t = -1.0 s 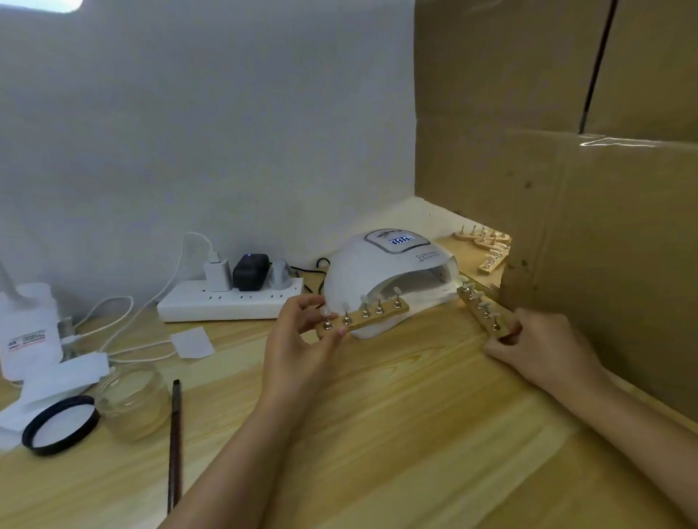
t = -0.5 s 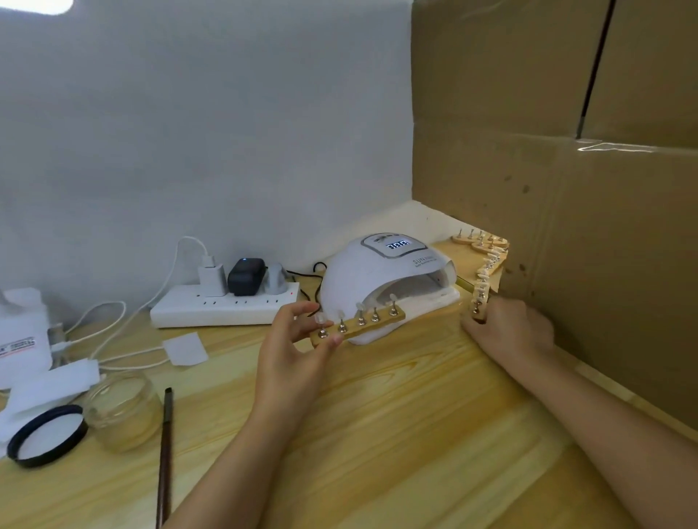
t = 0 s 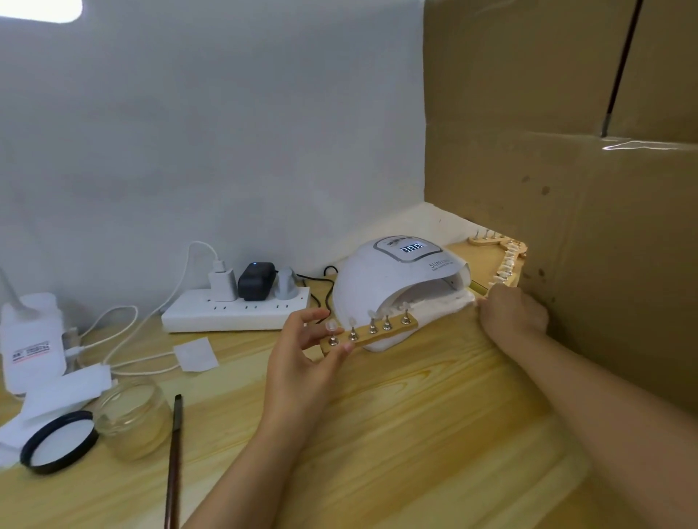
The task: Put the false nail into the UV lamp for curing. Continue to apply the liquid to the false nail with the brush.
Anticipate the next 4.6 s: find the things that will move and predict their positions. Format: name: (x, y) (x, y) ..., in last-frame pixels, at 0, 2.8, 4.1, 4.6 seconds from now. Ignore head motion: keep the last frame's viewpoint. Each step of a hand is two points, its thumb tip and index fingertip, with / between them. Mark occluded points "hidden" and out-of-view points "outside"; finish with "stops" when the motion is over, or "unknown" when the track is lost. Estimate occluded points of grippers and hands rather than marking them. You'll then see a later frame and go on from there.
wooden nail holder strip with five stands: (370, 332) hidden (407, 300) (407, 300)
left hand: (352, 345)/(334, 314) (349, 350)/(348, 306) (310, 321)/(318, 326) outside
right hand: (487, 293)/(491, 300) (468, 294)/(462, 297) (319, 331)/(297, 307) (151, 408)/(138, 443)

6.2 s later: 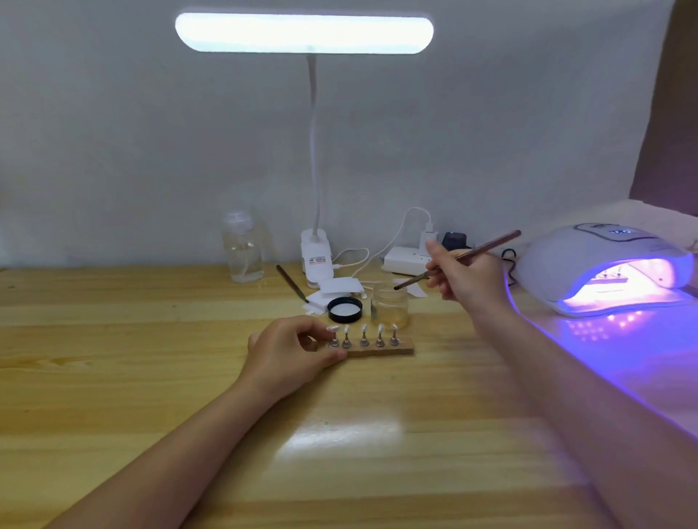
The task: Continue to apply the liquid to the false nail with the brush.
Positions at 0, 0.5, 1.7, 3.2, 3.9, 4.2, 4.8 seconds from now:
dark red-brown nail brush: (459, 260) (409, 265) (438, 298) (414, 345) (406, 344) stops
left hand: (351, 348)/(339, 338) (339, 336)/(332, 334) (339, 335)/(340, 337) (336, 327)/(344, 316) stops
right hand: (430, 235)/(427, 266) (371, 265)/(396, 281) (405, 269)/(384, 287) (380, 302)/(356, 323) (370, 303)/(351, 326) (372, 302)/(351, 323) (369, 304)/(354, 329)

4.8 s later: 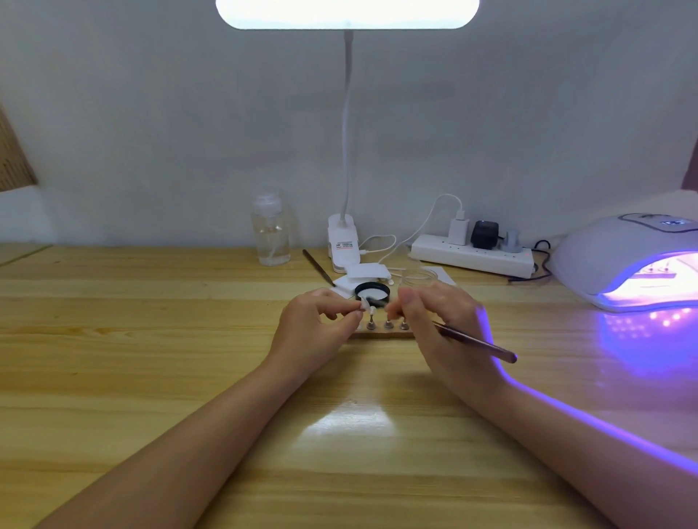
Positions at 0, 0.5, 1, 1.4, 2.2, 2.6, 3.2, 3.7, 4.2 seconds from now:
dark red-brown nail brush: (443, 329) (447, 328) (434, 323) (443, 327) (456, 321) (447, 329) (442, 329) (430, 324) (444, 329)
right hand: (405, 285)/(387, 311) (403, 285)/(385, 317) (392, 283)/(380, 308) (398, 282)/(382, 320) (423, 271)/(395, 306) (411, 283)/(382, 319) (399, 284)/(381, 321) stops

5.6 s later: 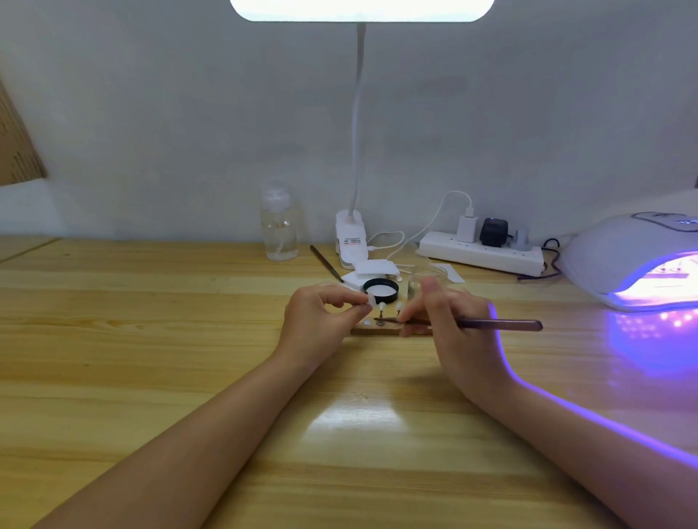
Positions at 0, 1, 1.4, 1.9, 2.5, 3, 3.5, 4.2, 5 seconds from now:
dark red-brown nail brush: (460, 323) (449, 320) (452, 328) (448, 321) (443, 324) (449, 326) (445, 324) (447, 322) (460, 323)
right hand: (411, 270)/(393, 311) (414, 273)/(393, 304) (409, 282)/(390, 317) (415, 280)/(388, 300) (405, 284)/(386, 305) (407, 280)/(388, 316) (406, 285)/(386, 308) (406, 280)/(390, 305) (426, 271)/(398, 311)

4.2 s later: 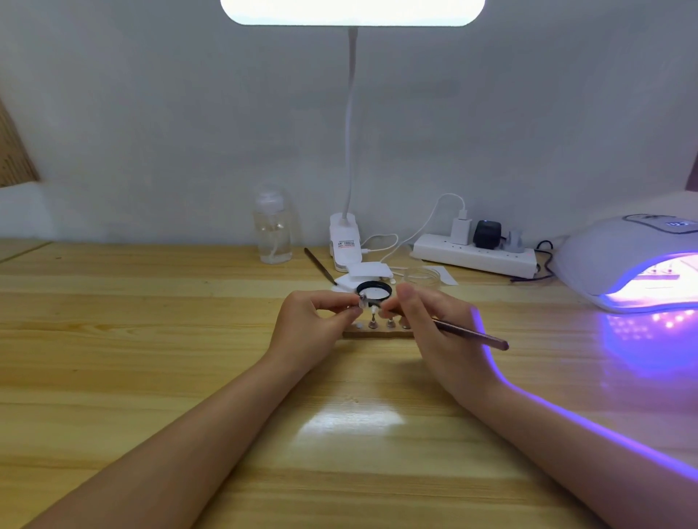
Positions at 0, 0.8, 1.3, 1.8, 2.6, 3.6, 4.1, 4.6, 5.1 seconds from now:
dark red-brown nail brush: (437, 324) (451, 325) (438, 326) (431, 331) (437, 335) (438, 329) (436, 321) (406, 320) (400, 336)
false nail on small metal stand: (363, 302) (360, 303) (355, 310) (358, 313) (356, 312) (351, 313) (355, 315) stops
left hand: (364, 307)/(372, 297) (365, 305)/(364, 303) (370, 315)/(359, 315) (366, 315)/(359, 316) (363, 315)/(357, 319) (368, 319)/(354, 319) (373, 322)/(360, 319) (368, 325)/(364, 313) (372, 329)/(368, 321)
right hand: (397, 282)/(380, 306) (416, 272)/(389, 313) (396, 282)/(379, 307) (399, 289)/(373, 319) (406, 289)/(378, 328) (405, 289)/(375, 329) (397, 275)/(379, 296) (364, 304)/(369, 289) (367, 326)/(373, 314)

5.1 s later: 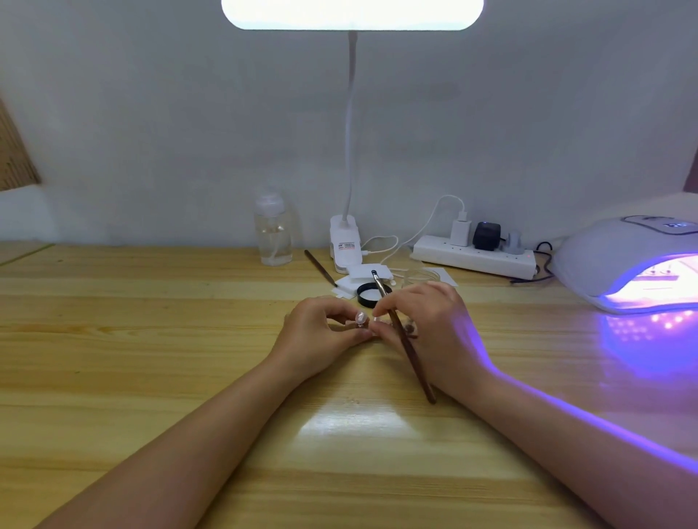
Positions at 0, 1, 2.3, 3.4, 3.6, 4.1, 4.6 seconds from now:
dark red-brown nail brush: (405, 337) (437, 324) (505, 233) (454, 313) (455, 312) (442, 311) (450, 311)
false nail on small metal stand: (375, 322) (379, 305) (369, 300) (368, 300) (368, 300) (365, 298) (362, 296)
left hand: (376, 330)/(372, 323) (381, 313)/(386, 307) (370, 306)/(376, 300) (369, 303)/(373, 297) (369, 305)/(373, 295) (363, 303)/(368, 293) (362, 300)/(366, 289)
right hand: (372, 327)/(377, 315) (390, 292)/(389, 290) (479, 218)/(487, 245) (412, 264)/(391, 303) (412, 264)/(392, 310) (399, 265)/(383, 299) (407, 259)/(388, 302)

